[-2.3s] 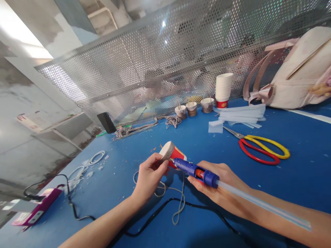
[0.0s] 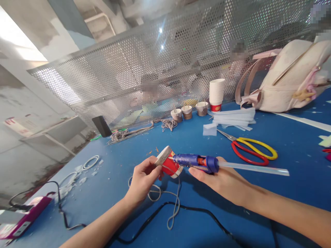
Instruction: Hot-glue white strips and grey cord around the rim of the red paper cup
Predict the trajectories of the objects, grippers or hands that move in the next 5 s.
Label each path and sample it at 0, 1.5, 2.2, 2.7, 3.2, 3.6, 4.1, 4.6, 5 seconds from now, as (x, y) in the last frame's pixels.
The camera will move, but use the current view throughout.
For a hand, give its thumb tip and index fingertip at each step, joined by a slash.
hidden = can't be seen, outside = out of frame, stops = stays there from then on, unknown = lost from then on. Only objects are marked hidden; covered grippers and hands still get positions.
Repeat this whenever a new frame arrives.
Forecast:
red paper cup with cord-wrapped rim: (169, 163) (167, 159) (164, 159) (169, 172) (176, 188) (178, 181) stops
blue hot glue gun: (198, 163) (204, 144) stops
length of grey cord: (176, 198) (174, 198) (188, 195) (155, 193) (135, 176) (137, 171) stops
left hand: (168, 167)/(168, 172) (166, 165)/(166, 169) (164, 171)/(166, 175) (169, 170)/(167, 175) (178, 180)/(179, 184) (179, 181)/(178, 188) (180, 182)/(175, 192) stops
right hand: (196, 169)/(200, 179) (200, 168)/(209, 169) (182, 175)/(188, 173) (181, 167)/(180, 171) (187, 176)/(189, 180) (192, 176)/(194, 182) (193, 175)/(193, 180) (193, 174)/(194, 180) (192, 174)/(193, 177)

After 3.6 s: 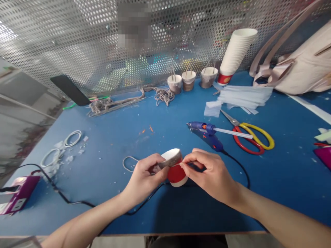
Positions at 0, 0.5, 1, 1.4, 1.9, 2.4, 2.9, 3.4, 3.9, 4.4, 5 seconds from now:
red paper cup with cord-wrapped rim: (175, 167) (176, 168) (176, 167) (176, 166) (176, 167) (173, 167) (171, 158) (171, 158) (171, 160) (171, 162) (168, 156)
length of grey cord: (128, 163) (130, 162) (130, 161) (130, 161) (130, 162) (129, 162) (127, 163) (125, 164) (126, 164) (126, 165) (124, 168)
left hand: (175, 167)/(174, 172) (176, 168)/(171, 175) (177, 168)/(172, 176) (175, 167)/(172, 175) (173, 166)/(171, 179) (168, 167)/(182, 164) (170, 164)/(170, 168) (173, 165)/(172, 166) (173, 165)/(170, 170) (173, 167)/(170, 175) (170, 162)/(166, 171)
right hand: (190, 164)/(191, 170) (191, 163)/(191, 168) (190, 162)/(191, 167) (190, 161)/(190, 164) (190, 163)/(182, 154) (187, 168)/(182, 163) (190, 167)/(186, 164) (188, 165)/(188, 170) (186, 164)/(189, 170) (185, 165)/(188, 169) (186, 164)/(187, 165)

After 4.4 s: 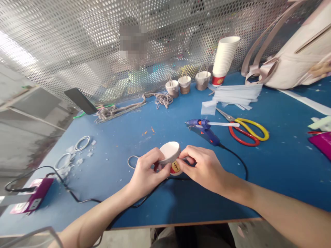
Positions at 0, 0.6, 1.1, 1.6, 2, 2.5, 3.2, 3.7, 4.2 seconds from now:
red paper cup with cord-wrapped rim: (172, 158) (169, 153) (165, 141) (157, 135) (161, 134) (164, 114) (164, 121) stops
blue hot glue gun: (202, 127) (202, 127) (202, 127) (200, 127) (200, 120) (187, 117) (184, 125) (183, 130) (186, 123)
length of grey cord: (131, 161) (130, 164) (158, 170) (162, 168) (165, 169) (166, 155) stops
left hand: (174, 163)/(171, 170) (171, 158)/(168, 167) (168, 153)/(168, 152) (159, 145)/(160, 146) (162, 142)/(163, 143) (166, 120)/(166, 123) (167, 125)/(167, 128) stops
right hand: (185, 160)/(188, 164) (186, 159)/(186, 160) (181, 189)/(177, 181) (217, 133)/(217, 132) (201, 127)/(201, 132) (186, 123)/(187, 129) (184, 128)/(190, 134) (184, 133)/(189, 137) (186, 127)/(192, 133)

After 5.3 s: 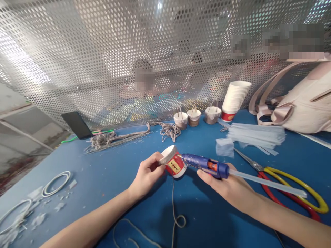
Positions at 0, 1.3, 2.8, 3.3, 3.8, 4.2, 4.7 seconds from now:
red paper cup with cord-wrapped rim: (173, 162) (173, 160) (169, 161) (173, 169) (176, 182) stops
blue hot glue gun: (207, 165) (199, 179) (206, 153) stops
length of grey cord: (175, 219) (175, 219) (178, 240) (176, 244) stops
left hand: (172, 167)/(170, 170) (175, 166)/(172, 171) (169, 166)/(169, 171) (172, 174)/(173, 179) (177, 179)/(176, 185) (178, 179)/(173, 185) (178, 177)/(172, 184)
right hand: (206, 171)/(207, 182) (199, 182)/(207, 193) (187, 174)/(190, 181) (188, 178)/(188, 180) (190, 175)/(191, 180) (189, 175)/(192, 180) (190, 174)/(192, 178)

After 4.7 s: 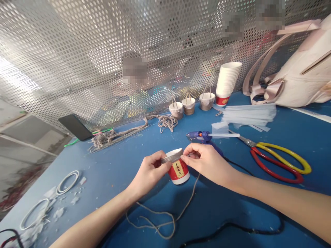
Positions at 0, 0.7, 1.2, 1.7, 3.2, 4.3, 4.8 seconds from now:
red paper cup with cord-wrapped rim: (176, 167) (176, 169) (180, 166) (179, 168) (172, 152) stops
blue hot glue gun: (201, 137) (201, 137) (201, 137) (201, 137) (201, 137) (212, 148) (205, 164)
length of grey cord: (180, 216) (180, 215) (178, 212) (178, 209) (172, 190) (180, 201) (180, 201)
left hand: (178, 163)/(173, 170) (172, 159)/(172, 173) (180, 165)/(181, 166) (178, 166)/(177, 170) (174, 158)/(173, 165) stops
right hand: (189, 159)/(191, 162) (187, 161)/(184, 156) (188, 159)/(188, 156) (189, 160)/(192, 167) (187, 215)/(181, 205) (210, 156)/(212, 163) (202, 170)/(210, 176)

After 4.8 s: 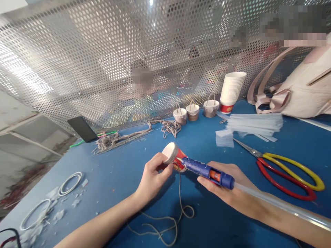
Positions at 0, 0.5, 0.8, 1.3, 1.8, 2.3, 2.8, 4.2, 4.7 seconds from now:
red paper cup with cord-wrapped rim: (175, 157) (175, 158) (176, 157) (176, 160) (176, 161) (177, 162) (176, 161) (154, 147) (136, 165)
blue hot glue gun: (209, 173) (207, 177) (204, 181) (211, 169) (212, 167) (212, 166) (205, 179) (209, 153) (209, 153)
length of grey cord: (182, 210) (181, 210) (182, 209) (181, 209) (181, 208) (181, 208) (181, 209) (172, 217) (166, 235)
left hand: (179, 165)/(179, 171) (179, 165)/(178, 172) (179, 165)/(178, 173) (179, 165)/(176, 173) (177, 165)/(176, 174) (178, 165)/(176, 175) (180, 165)/(177, 175) (158, 157)/(158, 164) (142, 174)/(141, 185)
right hand: (205, 179)/(214, 185) (205, 180)/(211, 184) (205, 184)/(211, 188) (206, 173)/(221, 183) (207, 171)/(221, 182) (208, 171)/(219, 182) (202, 185)/(215, 192) (168, 160)/(170, 163) (156, 175)/(160, 178)

